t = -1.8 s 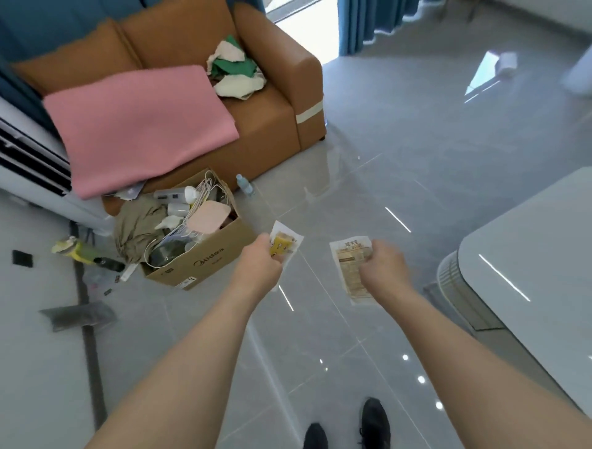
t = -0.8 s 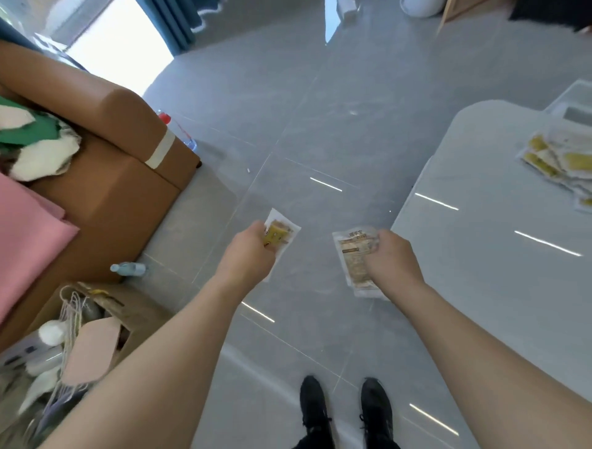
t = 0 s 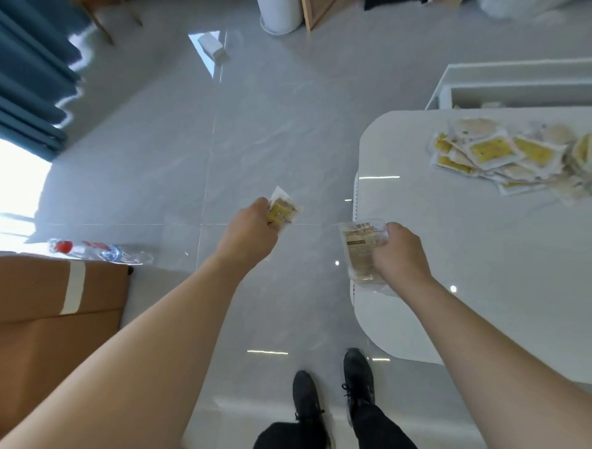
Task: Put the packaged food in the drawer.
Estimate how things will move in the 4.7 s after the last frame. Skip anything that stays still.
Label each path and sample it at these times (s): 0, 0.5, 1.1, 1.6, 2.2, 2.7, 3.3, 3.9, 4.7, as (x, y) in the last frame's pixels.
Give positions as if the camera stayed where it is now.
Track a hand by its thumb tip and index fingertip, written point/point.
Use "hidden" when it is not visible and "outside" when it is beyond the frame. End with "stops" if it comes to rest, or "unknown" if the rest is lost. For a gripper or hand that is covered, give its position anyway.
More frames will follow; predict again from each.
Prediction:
bunch of yellow snack packets: (281, 211) (281, 122) (333, 48) (384, 6) outside (550, 10) (578, 65) (568, 99) (556, 104)
bunch of beige snack packets: (364, 254) (342, 171) (370, 97) (405, 55) (468, 43) (509, 69) (504, 100) (521, 116) (525, 121)
left hand: (273, 221)/(267, 222) (272, 133)/(268, 131) (322, 58)/(318, 53) (373, 15)/(372, 11) outside (541, 19)/(544, 26) (568, 75)/(571, 84) (562, 109)/(563, 113) (563, 118)/(558, 113)
right hand: (387, 245)/(380, 244) (363, 164)/(358, 161) (390, 103)/(387, 91) (421, 58)/(419, 55) (484, 46)/(477, 51) (514, 83)/(512, 83) (503, 108)/(503, 114) (511, 123)/(514, 130) (513, 134)/(523, 140)

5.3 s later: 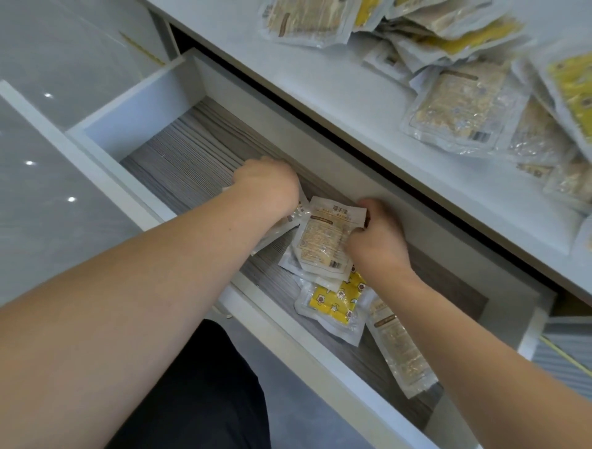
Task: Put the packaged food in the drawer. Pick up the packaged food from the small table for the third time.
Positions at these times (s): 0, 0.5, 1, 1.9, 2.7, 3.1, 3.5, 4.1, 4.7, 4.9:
bunch of yellow snack packets: (282, 222) (274, 193) (274, 193) hidden hidden hidden hidden hidden hidden hidden
bunch of beige snack packets: (326, 239) (342, 261) (342, 261) hidden hidden hidden hidden hidden hidden hidden
left hand: (273, 203)/(268, 179) (371, 210)/(353, 183) outside unknown
right hand: (359, 228)/(353, 203) (414, 260)/(423, 227) outside unknown

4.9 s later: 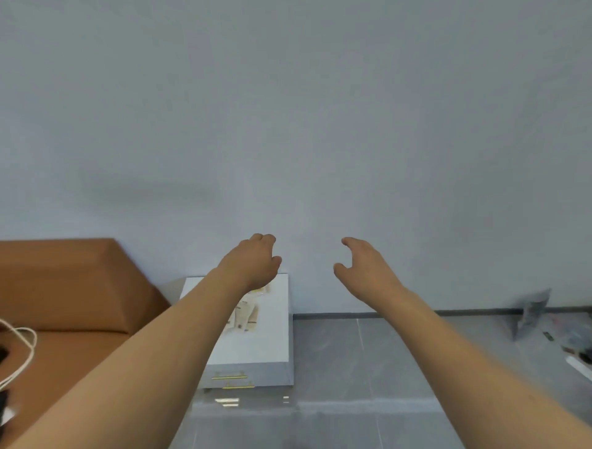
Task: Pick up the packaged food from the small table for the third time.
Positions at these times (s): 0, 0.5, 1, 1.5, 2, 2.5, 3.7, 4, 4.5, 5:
bunch of beige snack packets: (231, 318) (231, 318) (226, 313) (213, 317) (187, 317) (182, 320) (183, 331) (184, 328) (181, 258) (197, 161)
bunch of beige snack packets: (246, 314) (246, 314) (245, 312) (245, 316) (222, 316) (206, 328) (208, 327) (206, 324) (213, 259) (234, 178)
left hand: (275, 253)/(271, 237) (210, 244)/(209, 236) (230, 311)/(211, 310) (209, 316)/(205, 304) (190, 312)/(192, 307) (182, 317)/(185, 311) (182, 326)/(185, 319) (182, 323)/(184, 316) (175, 256)/(177, 248) (178, 159)/(185, 150)
right hand: (338, 262)/(345, 235) (245, 256)/(257, 246) (244, 309)/(252, 309) (240, 310)/(246, 310) (225, 307)/(226, 309) (210, 316)/(216, 313) (207, 321)/(219, 313) (201, 318)/(210, 311) (206, 250)/(213, 247) (219, 168)/(232, 162)

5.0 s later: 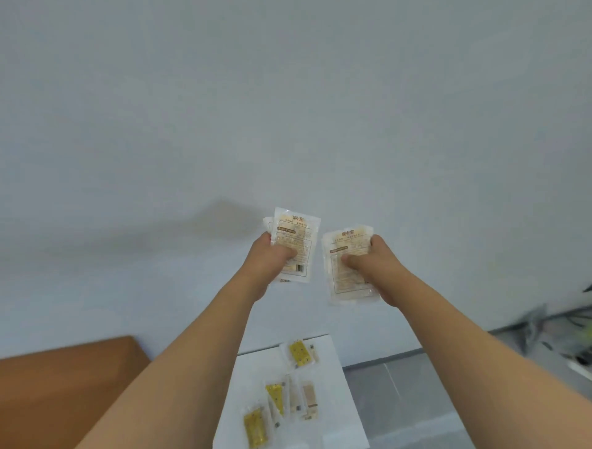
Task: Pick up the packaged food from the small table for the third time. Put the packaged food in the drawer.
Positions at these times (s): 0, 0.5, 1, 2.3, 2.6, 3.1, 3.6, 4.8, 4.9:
bunch of beige snack packets: (293, 244) (467, 246) outside hidden hidden hidden hidden hidden hidden
bunch of beige snack packets: (351, 263) (586, 315) outside hidden hidden hidden hidden hidden hidden
left hand: (292, 251)/(293, 237) (470, 254)/(466, 235) outside unknown
right hand: (344, 256)/(352, 246) (587, 304)/outside outside unknown

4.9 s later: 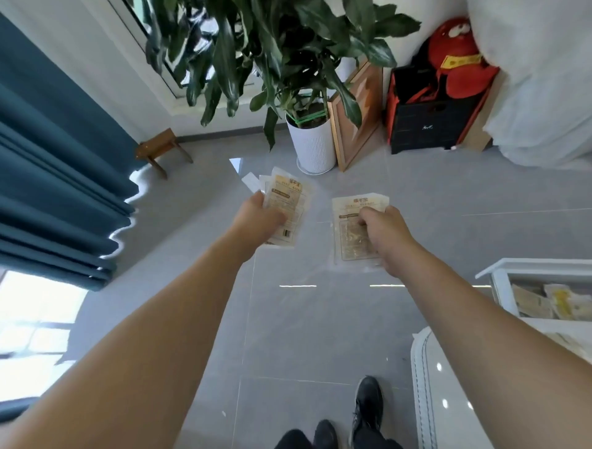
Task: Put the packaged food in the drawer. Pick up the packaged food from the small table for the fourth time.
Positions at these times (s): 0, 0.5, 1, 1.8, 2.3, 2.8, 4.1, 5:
bunch of beige snack packets: (286, 206) (349, 146) (430, 133) outside outside outside outside hidden
bunch of beige snack packets: (359, 231) (401, 170) (471, 170) outside outside outside outside hidden
left hand: (281, 216)/(283, 200) (345, 149)/(344, 139) (426, 136)/(431, 127) outside outside outside outside outside
right hand: (361, 216)/(359, 212) (407, 164)/(406, 160) (483, 160)/(477, 160) outside outside outside outside outside

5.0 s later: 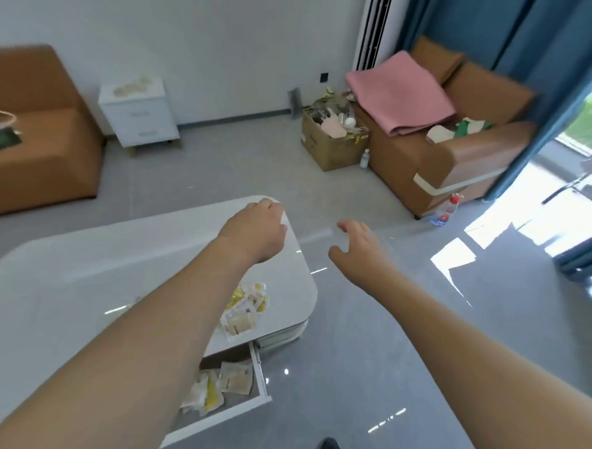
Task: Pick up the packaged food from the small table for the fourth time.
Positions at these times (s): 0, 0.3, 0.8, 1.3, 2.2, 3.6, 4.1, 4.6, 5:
left hand: (281, 219)/(276, 208) (344, 157)/(331, 148) (378, 86)/(368, 77) (394, 23)/(385, 17) outside outside outside (102, 36)/(100, 37) (119, 90)/(118, 88)
right hand: (332, 245)/(338, 221) (404, 188)/(408, 163) (426, 111)/(427, 92) (428, 40)/(429, 28) outside outside outside (120, 35)/(127, 36) (129, 81)/(136, 83)

